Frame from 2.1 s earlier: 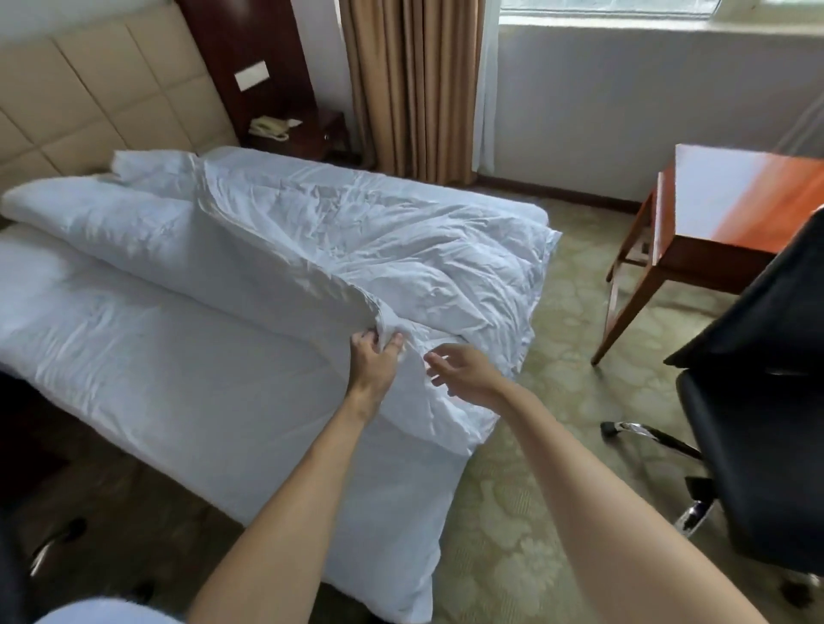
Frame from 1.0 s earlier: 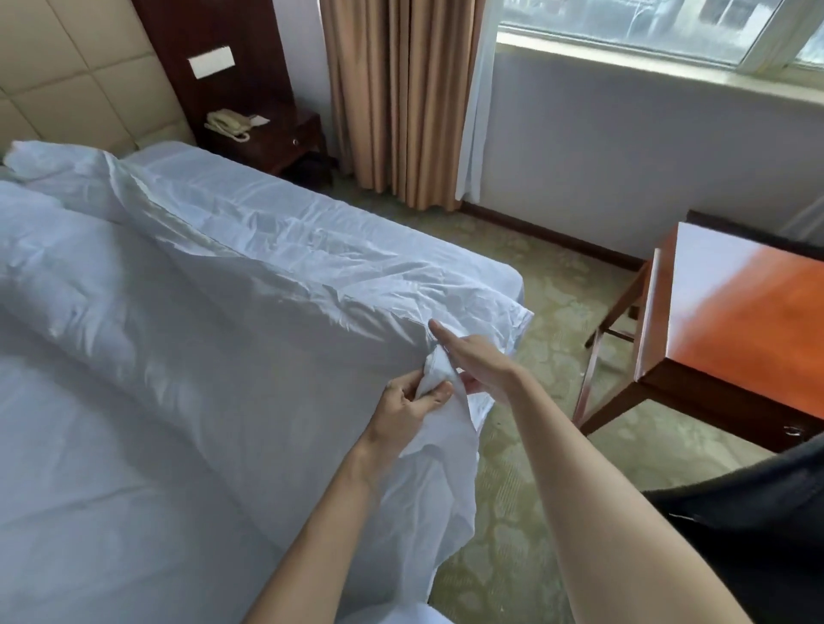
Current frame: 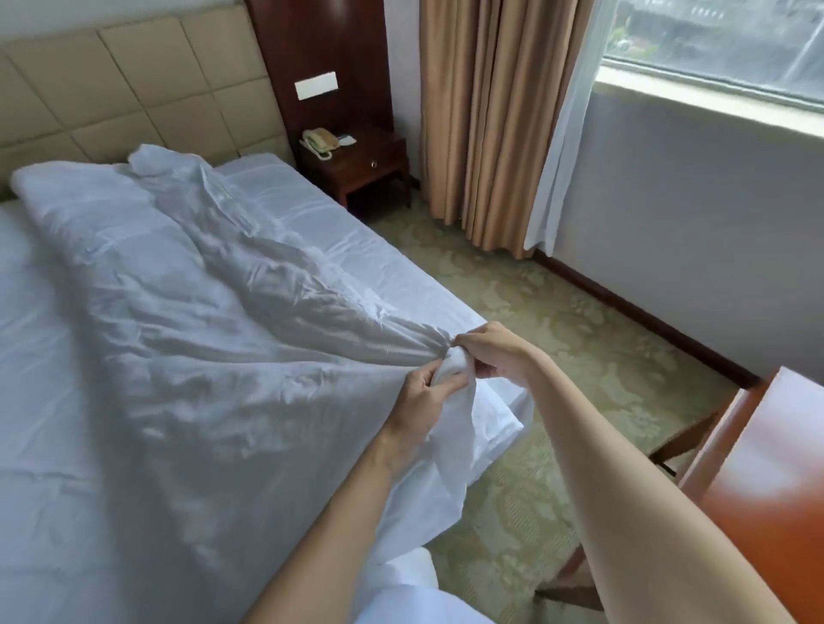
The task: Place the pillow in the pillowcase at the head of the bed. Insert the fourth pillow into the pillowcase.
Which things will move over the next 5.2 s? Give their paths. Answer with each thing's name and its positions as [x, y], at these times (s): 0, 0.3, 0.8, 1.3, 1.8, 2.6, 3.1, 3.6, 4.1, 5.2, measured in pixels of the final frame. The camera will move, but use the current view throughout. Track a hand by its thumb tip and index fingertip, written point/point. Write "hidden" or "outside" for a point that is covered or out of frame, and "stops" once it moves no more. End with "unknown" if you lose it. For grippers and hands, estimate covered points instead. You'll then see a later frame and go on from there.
white duvet: [264, 347] [274, 303] [306, 259] [372, 211] [425, 236] [249, 366] [249, 366] [249, 366] [249, 366] [241, 324]
left hand: [467, 378]/[474, 379] [418, 315]/[419, 320] [397, 280]/[385, 290] [460, 307]/[458, 312] [545, 333]/[550, 330] [523, 271]/[526, 271] [485, 207]/[488, 202] [404, 180]/[405, 180] [361, 208]/[363, 204] [307, 274]/[300, 285]
right hand: [454, 346]/[453, 354] [428, 311]/[427, 320] [389, 280]/[386, 290] [413, 315]/[433, 327] [456, 267]/[474, 263] [497, 226]/[506, 220] [472, 160]/[475, 153] [401, 144]/[403, 138] [340, 176]/[341, 171] [278, 258]/[278, 264]

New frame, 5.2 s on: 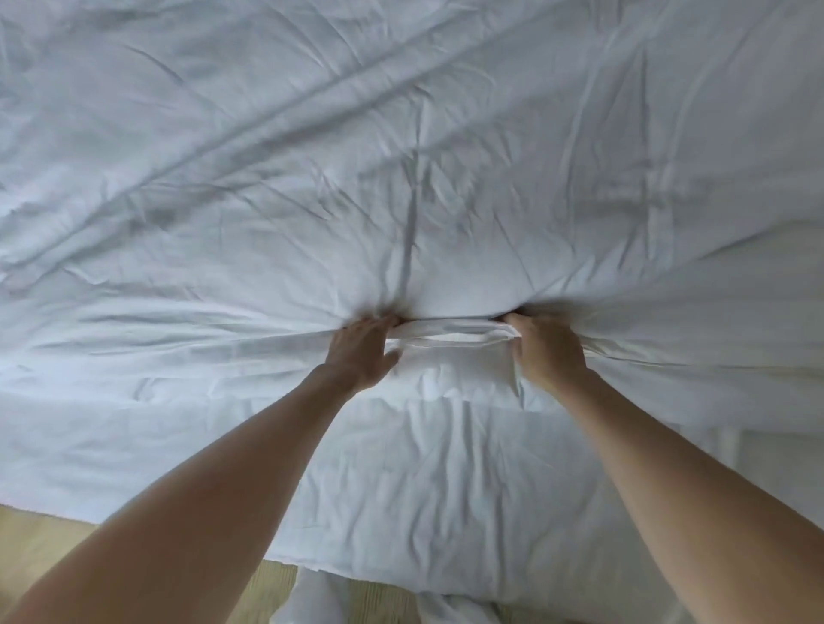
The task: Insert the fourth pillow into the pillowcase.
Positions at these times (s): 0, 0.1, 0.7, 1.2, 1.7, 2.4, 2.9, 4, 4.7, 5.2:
white duvet: [418, 180] [409, 192] [457, 220] [527, 242] [805, 225] outside outside outside outside [648, 240]
left hand: [400, 347]/[397, 317] [397, 336]/[395, 321] [456, 404]/[458, 367] [587, 409]/[566, 388] outside outside outside outside unknown
right hand: [522, 336]/[510, 327] [513, 325]/[512, 323] [566, 413]/[589, 411] [620, 406]/[629, 423] outside outside outside outside unknown

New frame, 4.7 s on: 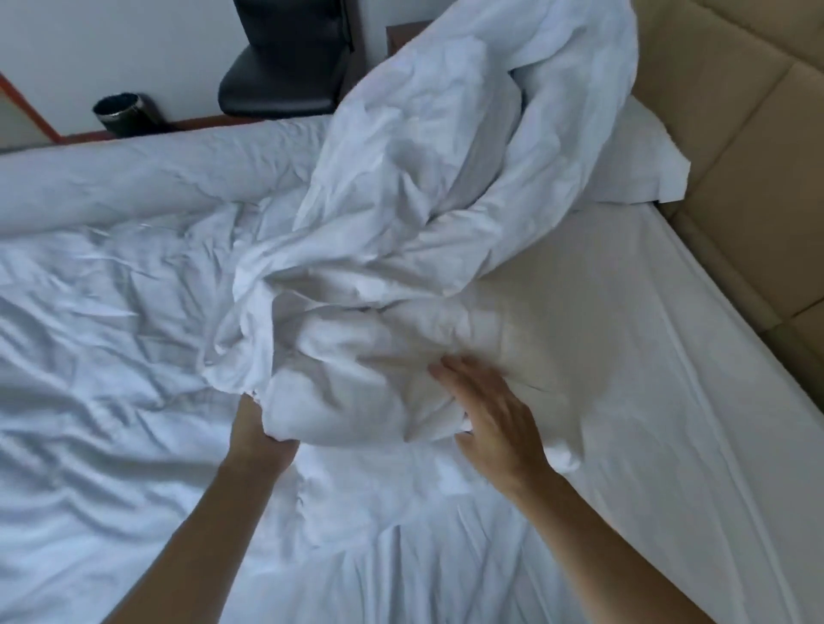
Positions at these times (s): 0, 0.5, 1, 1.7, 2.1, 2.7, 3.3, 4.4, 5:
white duvet: [269, 336] [102, 398] [3, 441] [69, 433] [63, 422] [175, 379] [191, 357] [228, 308] [263, 286]

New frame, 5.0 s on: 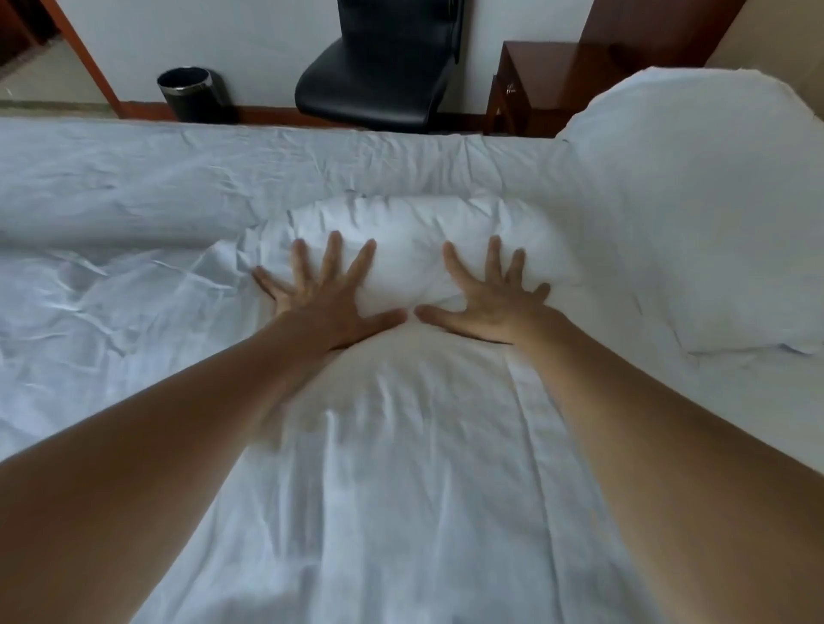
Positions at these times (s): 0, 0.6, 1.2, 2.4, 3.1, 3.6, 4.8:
white duvet: [335, 412] [349, 409] [317, 479] outside outside outside outside
left hand: [407, 310]/[369, 239] [398, 321]/[365, 271] [404, 395]/[391, 341] outside outside outside outside
right hand: [416, 310]/[450, 242] [391, 327]/[431, 267] [415, 389]/[450, 331] outside outside outside unknown

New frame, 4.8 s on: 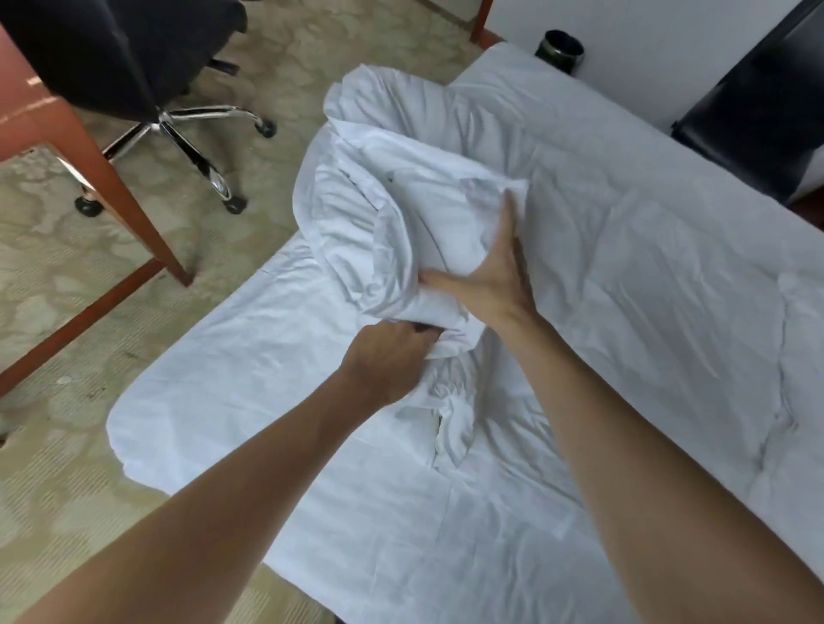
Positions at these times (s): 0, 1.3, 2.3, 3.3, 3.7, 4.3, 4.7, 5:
white duvet: [579, 309] [664, 337] outside outside outside [776, 447] [790, 444] [814, 443]
left hand: [410, 356]/[426, 337] [491, 341]/[455, 297] [822, 482]/[788, 438] [708, 566]/[681, 455] [616, 524]/[611, 414] [583, 495]/[591, 404] [586, 497]/[598, 401] [600, 468]/[607, 402]
right hand: [415, 270]/[504, 194] [595, 323]/[584, 305] [796, 566]/[810, 539] [762, 587]/[763, 515] [727, 572]/[731, 511] [692, 537]/[695, 490] [710, 531]/[709, 490] [731, 515]/[728, 460]

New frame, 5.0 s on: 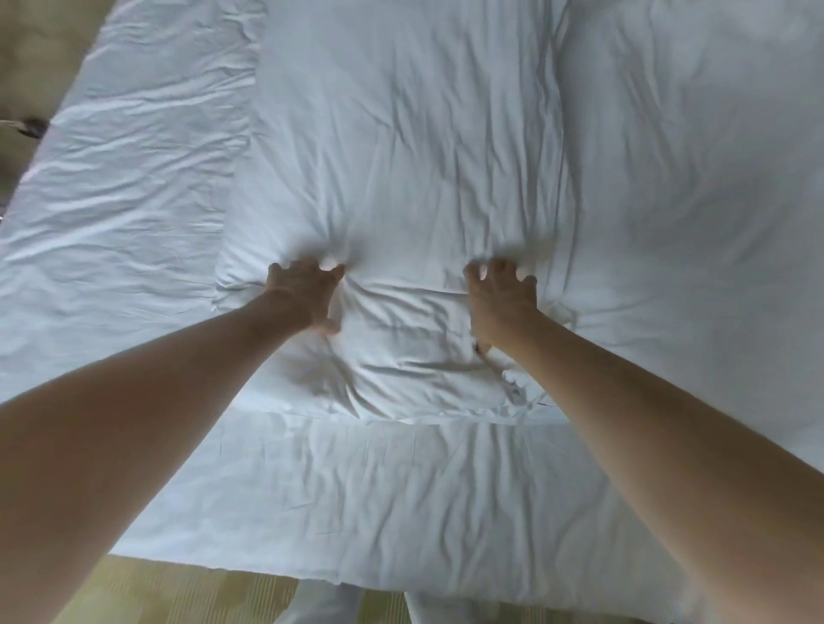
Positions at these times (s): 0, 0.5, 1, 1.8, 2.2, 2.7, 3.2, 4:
white duvet: [541, 206] [541, 195] [523, 177] [478, 162] [483, 168] [495, 176] [516, 203] [546, 222]
left hand: [340, 330]/[342, 261] [330, 248]/[342, 139] [353, 149]/[364, 29] [385, 118]/[401, 45] [397, 119]/[406, 36] [385, 110]/[347, 86] [382, 250]/[326, 197] [350, 342]/[279, 261]
right hand: [484, 316]/[478, 262] [468, 256]/[474, 133] [483, 122]/[482, 1] [470, 135]/[463, 42] [460, 107]/[458, 41] [464, 140]/[465, 118] [438, 233]/[477, 207] [475, 388]/[494, 282]

